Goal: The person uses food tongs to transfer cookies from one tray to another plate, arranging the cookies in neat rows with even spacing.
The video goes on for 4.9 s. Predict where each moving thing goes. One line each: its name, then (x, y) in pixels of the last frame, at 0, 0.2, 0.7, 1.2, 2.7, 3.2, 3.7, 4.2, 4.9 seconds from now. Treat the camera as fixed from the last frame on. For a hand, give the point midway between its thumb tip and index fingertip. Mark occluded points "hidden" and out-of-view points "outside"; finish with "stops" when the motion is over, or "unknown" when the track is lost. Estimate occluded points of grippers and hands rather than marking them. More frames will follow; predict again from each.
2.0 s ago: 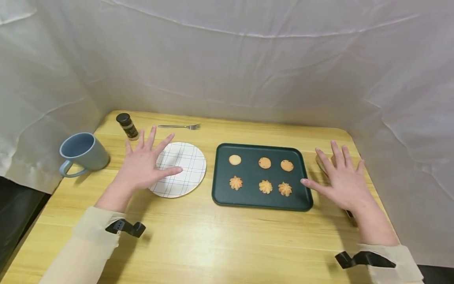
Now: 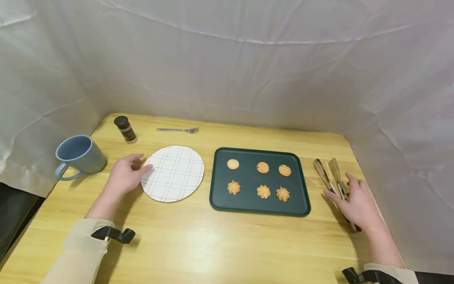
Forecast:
metal food tongs: (339, 192) (339, 192) (339, 191) (342, 182) (316, 172) (316, 172) (314, 170) (301, 164) (270, 156)
round golden cookie: (284, 170) (284, 170) (284, 170) (284, 170) (284, 170) (287, 167) (284, 166) (271, 160) (244, 154)
right hand: (339, 181) (337, 184) (336, 186) (341, 179) (313, 174) (315, 174) (312, 172) (299, 165) (270, 158)

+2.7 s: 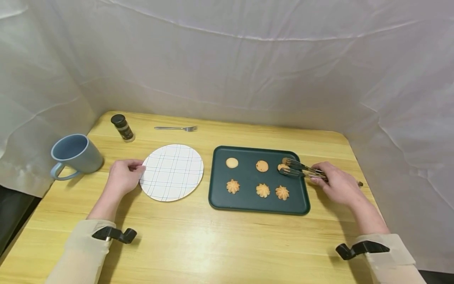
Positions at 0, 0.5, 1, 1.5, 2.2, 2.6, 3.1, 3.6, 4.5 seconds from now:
metal food tongs: (318, 174) (317, 173) (316, 171) (303, 164) (275, 156) (258, 155) (239, 157) (224, 159) (226, 156)
round golden cookie: (284, 168) (286, 166) (284, 165) (271, 159) (243, 153) (227, 153) (211, 154) (196, 159) (192, 165)
right hand: (312, 173) (314, 172) (312, 171) (299, 164) (270, 158) (254, 157) (235, 158) (221, 161) (222, 155)

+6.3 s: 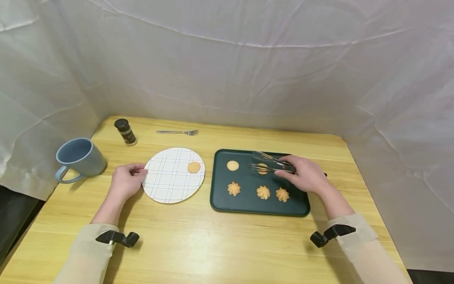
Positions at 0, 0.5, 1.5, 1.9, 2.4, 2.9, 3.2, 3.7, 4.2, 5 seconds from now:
metal food tongs: (286, 167) (293, 171) (289, 170) (283, 167) (269, 162) (250, 159) (238, 160) (221, 161) (210, 163) hidden
round orange cookie with a dark speck: (262, 169) (262, 169) (260, 166) (254, 164) (238, 160) (220, 158) (208, 160) (190, 162) (180, 164) hidden
right hand: (278, 166) (286, 170) (284, 170) (278, 167) (263, 163) (245, 160) (233, 160) (216, 162) (204, 163) unknown

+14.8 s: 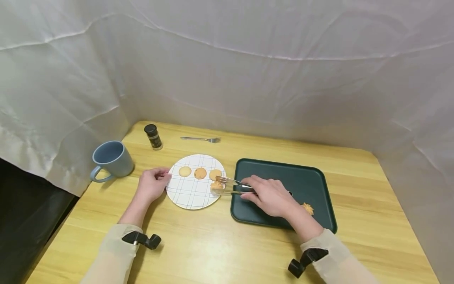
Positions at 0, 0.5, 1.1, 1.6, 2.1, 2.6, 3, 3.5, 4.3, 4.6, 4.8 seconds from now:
metal food tongs: (249, 189) (244, 188) (256, 187) (292, 198) (325, 215) (322, 216) (323, 218) (308, 208) (253, 194) (238, 190) (232, 189)
flower-shaped cookie: (286, 205) (286, 205) (286, 205) (286, 205) (286, 205) (286, 205) (286, 205) (271, 198) (218, 189) (204, 188) (199, 188)
right hand: (243, 190) (237, 188) (251, 187) (284, 198) (312, 213) (313, 213) (313, 213) (299, 208) (245, 194) (231, 190) (225, 189)

